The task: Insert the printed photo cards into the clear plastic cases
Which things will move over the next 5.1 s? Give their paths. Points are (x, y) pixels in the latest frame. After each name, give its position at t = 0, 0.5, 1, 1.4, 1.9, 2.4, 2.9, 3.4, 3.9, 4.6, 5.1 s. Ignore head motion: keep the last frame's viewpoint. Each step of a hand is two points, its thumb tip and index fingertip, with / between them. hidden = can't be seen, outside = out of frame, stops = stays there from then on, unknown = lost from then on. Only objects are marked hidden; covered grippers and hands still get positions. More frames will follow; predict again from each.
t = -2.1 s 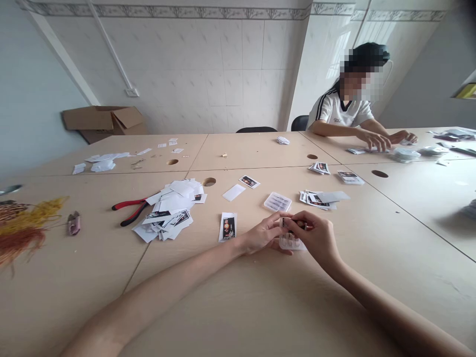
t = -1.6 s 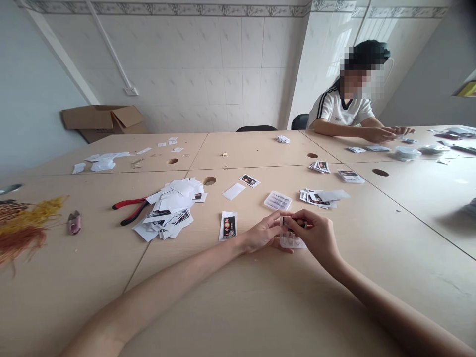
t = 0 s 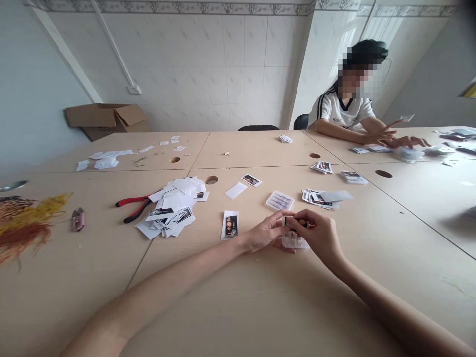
clear plastic case: (295, 235) (295, 235) (295, 235) (294, 235) (293, 235) (289, 233) stops
left hand: (293, 228)/(301, 216) (293, 227)/(301, 217) (294, 225)/(302, 218) (292, 223)/(298, 219) (290, 220)/(295, 220) (286, 219)/(291, 218) (282, 216)/(287, 219) (280, 216)/(286, 219) (280, 216)/(285, 218) (279, 216)/(285, 217) (276, 213)/(283, 216)

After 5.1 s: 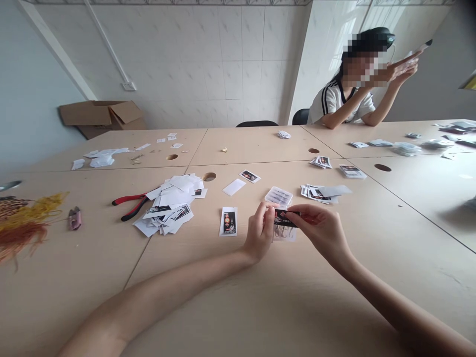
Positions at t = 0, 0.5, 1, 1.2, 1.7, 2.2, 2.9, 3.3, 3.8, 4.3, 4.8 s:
printed photo card: (286, 218) (285, 218) (291, 217) (295, 217) stops
left hand: (273, 209)/(281, 212) (273, 208)/(281, 212) (279, 212)/(285, 211) (282, 213)/(287, 210) (281, 210)/(286, 203) (281, 210)/(290, 202) (280, 208)/(293, 202) stops
right hand: (290, 215)/(286, 212) (291, 214)/(287, 215) (296, 211)/(295, 212) (295, 212)/(298, 212) (295, 209)/(297, 209) (290, 213)/(297, 216) (292, 214)/(301, 219) stops

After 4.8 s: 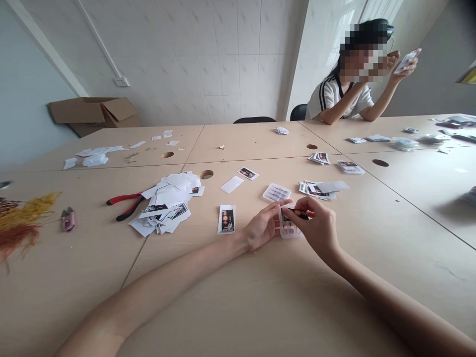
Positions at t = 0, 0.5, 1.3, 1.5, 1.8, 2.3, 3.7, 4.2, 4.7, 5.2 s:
clear plastic case: (290, 223) (290, 223) (289, 223) (289, 224) (291, 225) (293, 224) (284, 220) stops
printed photo card: (295, 214) (295, 214) (294, 215) (293, 215) (294, 215) (292, 214) (284, 213) (284, 212) (283, 211) (282, 208)
left hand: (281, 205)/(294, 200) (282, 207)/(290, 199) (283, 208)/(291, 200) (282, 208)/(290, 200) (286, 208)/(293, 201) (288, 222)/(292, 201) (274, 207)/(282, 204) (274, 207)/(281, 205) (274, 207)/(282, 206) (270, 204)/(277, 204)
right hand: (289, 211)/(298, 216) (289, 210)/(299, 216) (289, 211)/(298, 216) (289, 211)/(295, 215) (292, 210)/(296, 215) (293, 209)/(295, 213) (294, 209)/(296, 198) (293, 207)/(295, 201) (290, 206)/(296, 201) (296, 200)/(288, 204)

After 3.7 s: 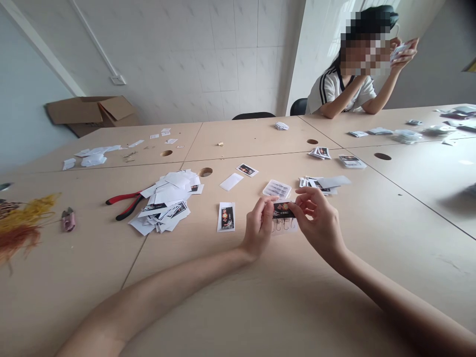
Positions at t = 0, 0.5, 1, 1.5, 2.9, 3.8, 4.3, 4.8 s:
left hand: (273, 204)/(281, 201) (273, 204)/(280, 202) (273, 204)/(281, 203) (269, 201)/(276, 201) (280, 212)/(280, 221) (280, 210)/(279, 217) (281, 209)/(287, 213) (278, 209)/(286, 213)
right hand: (294, 205)/(296, 194) (292, 203)/(295, 198) (290, 203)/(296, 197) (296, 196)/(288, 201) (281, 216)/(284, 212) (281, 215)/(283, 214) stops

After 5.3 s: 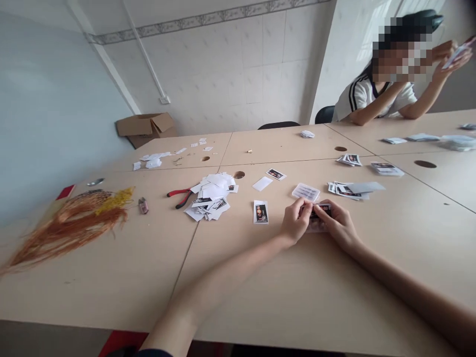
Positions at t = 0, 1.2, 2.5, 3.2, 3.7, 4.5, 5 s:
clear plastic case: (318, 218) (313, 216) (317, 218) (314, 219) (310, 215) (304, 207) (305, 207)
printed photo card: (320, 211) (316, 209) (319, 211) (318, 216) (314, 210) (307, 200) (307, 199)
left hand: (312, 204)/(315, 211) (306, 202)/(313, 207) (311, 204)/(316, 209) (308, 214)/(311, 217) unknown

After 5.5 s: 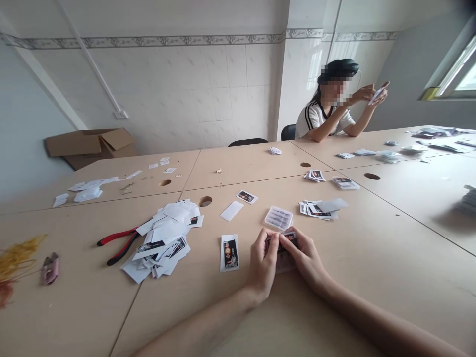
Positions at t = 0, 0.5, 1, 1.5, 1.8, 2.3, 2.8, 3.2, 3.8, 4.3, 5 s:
clear plastic case: (285, 252) (286, 250) (285, 251) (286, 251) (287, 250) (290, 244) (292, 242) (292, 243) (292, 244) (296, 243) (290, 238)
printed photo card: (286, 242) (286, 241) (284, 242) (283, 242) (284, 241) (292, 234) (291, 236) (290, 239) (290, 236) (287, 241) (286, 239)
left hand: (278, 235)/(283, 242) (280, 234)/(283, 242) (279, 235)/(282, 242) (277, 235)/(280, 243) (276, 234)/(279, 243) (282, 236)/(283, 242) (285, 238)/(287, 239) (284, 239)/(287, 242) (285, 240)/(284, 245) (290, 246)/(289, 243) (289, 245)/(283, 248)
right hand: (281, 237)/(280, 242) (283, 234)/(283, 241) (284, 234)/(280, 240) (287, 231)/(283, 243) (290, 229)/(283, 242) (284, 235)/(282, 230) (289, 234)/(285, 229) (291, 233)/(285, 232) (285, 235)/(289, 229) (283, 241)/(282, 240) (283, 240)/(293, 234)

